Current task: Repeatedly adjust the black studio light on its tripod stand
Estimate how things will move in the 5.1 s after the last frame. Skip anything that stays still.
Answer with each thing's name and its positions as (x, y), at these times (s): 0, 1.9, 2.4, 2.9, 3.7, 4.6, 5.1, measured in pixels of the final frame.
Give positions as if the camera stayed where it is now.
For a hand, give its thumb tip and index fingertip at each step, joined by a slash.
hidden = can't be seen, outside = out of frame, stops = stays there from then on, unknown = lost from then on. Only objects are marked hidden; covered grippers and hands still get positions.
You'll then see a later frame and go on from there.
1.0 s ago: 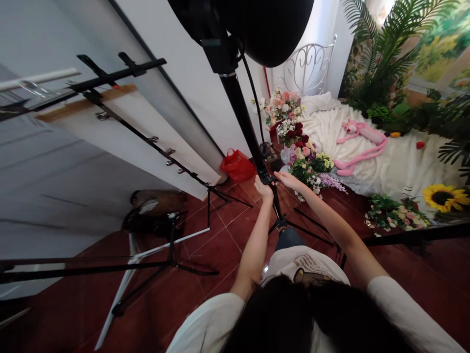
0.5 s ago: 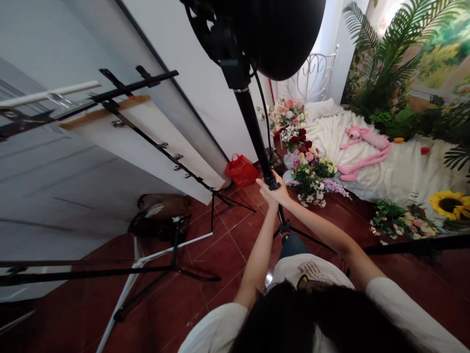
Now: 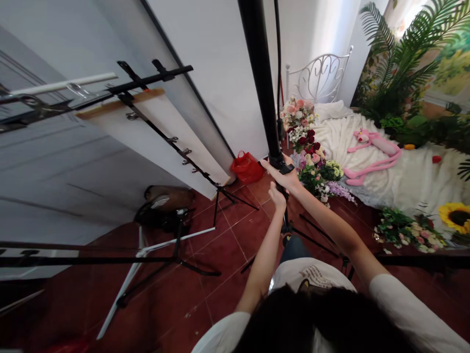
black studio light with round reflector on tripod stand: (274, 147) (272, 150) (275, 151) (287, 193) stops
black studio light with red stripe on tripod stand: (437, 261) (437, 261) (437, 261) (437, 261) outside outside outside
right hand: (261, 164)/(265, 162) (291, 183)/(285, 191) (293, 186)/(293, 191) (343, 237)/(340, 236) (446, 282)/(441, 285) (441, 278)/(437, 291) outside

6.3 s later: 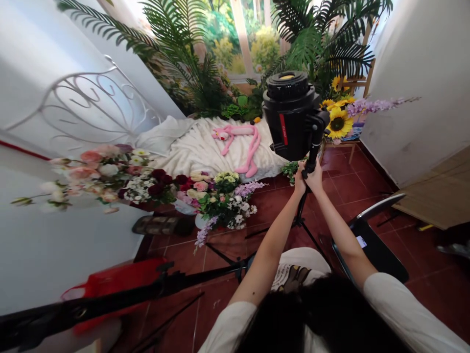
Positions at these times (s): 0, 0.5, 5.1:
black studio light with round reflector on tripod stand: (151, 290) (151, 290) (1, 301)
black studio light with red stripe on tripod stand: (314, 152) (312, 155) (306, 178)
left hand: (302, 165)/(310, 167) (301, 166)/(309, 174) (119, 308)/(155, 280)
right hand: (299, 164)/(306, 161) (309, 190)/(316, 181) (157, 253)/(169, 253)

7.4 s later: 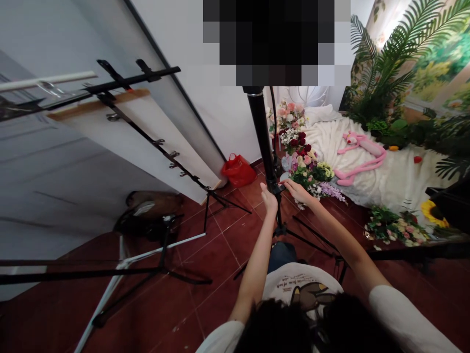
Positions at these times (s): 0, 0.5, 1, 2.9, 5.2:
black studio light with round reflector on tripod stand: (267, 155) (267, 158) (268, 160) (271, 194) (271, 194)
black studio light with red stripe on tripod stand: (444, 253) (444, 253) (444, 253) outside outside
right hand: (284, 185)/(280, 186) (280, 183)/(281, 182) (285, 187)/(283, 186) (417, 283)/(411, 278) (456, 224)/(455, 238)

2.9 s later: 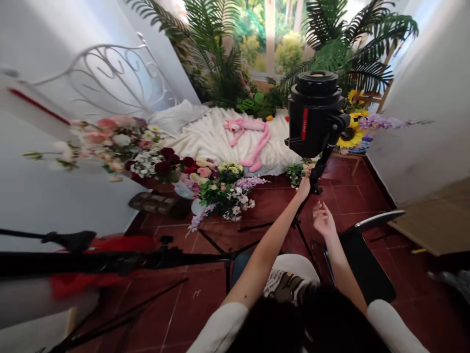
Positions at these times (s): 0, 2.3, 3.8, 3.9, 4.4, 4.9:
black studio light with red stripe on tripod stand: (325, 155) (340, 122) (344, 123) stops
right hand: (321, 204)/(318, 204) (310, 155)/(315, 163) (322, 189)/(318, 201) (323, 189)/(319, 200) (318, 191)/(316, 200) (320, 189)/(315, 205)

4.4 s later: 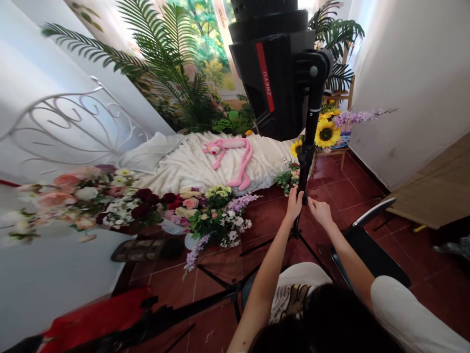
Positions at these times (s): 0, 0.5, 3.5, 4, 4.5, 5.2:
black studio light with round reflector on tripod stand: (142, 328) (142, 328) (31, 334) (58, 320) outside outside
black studio light with red stripe on tripod stand: (309, 134) (310, 135) (278, 222) stops
left hand: (301, 191)/(302, 188) (296, 200)/(298, 195) (142, 329)/(130, 327) (143, 331)/(139, 319) (137, 327)/(138, 314) (132, 330)/(146, 316)
right hand: (308, 199)/(309, 207) (309, 197)/(308, 214) (127, 295)/(149, 299) outside outside (139, 304)/(139, 309)

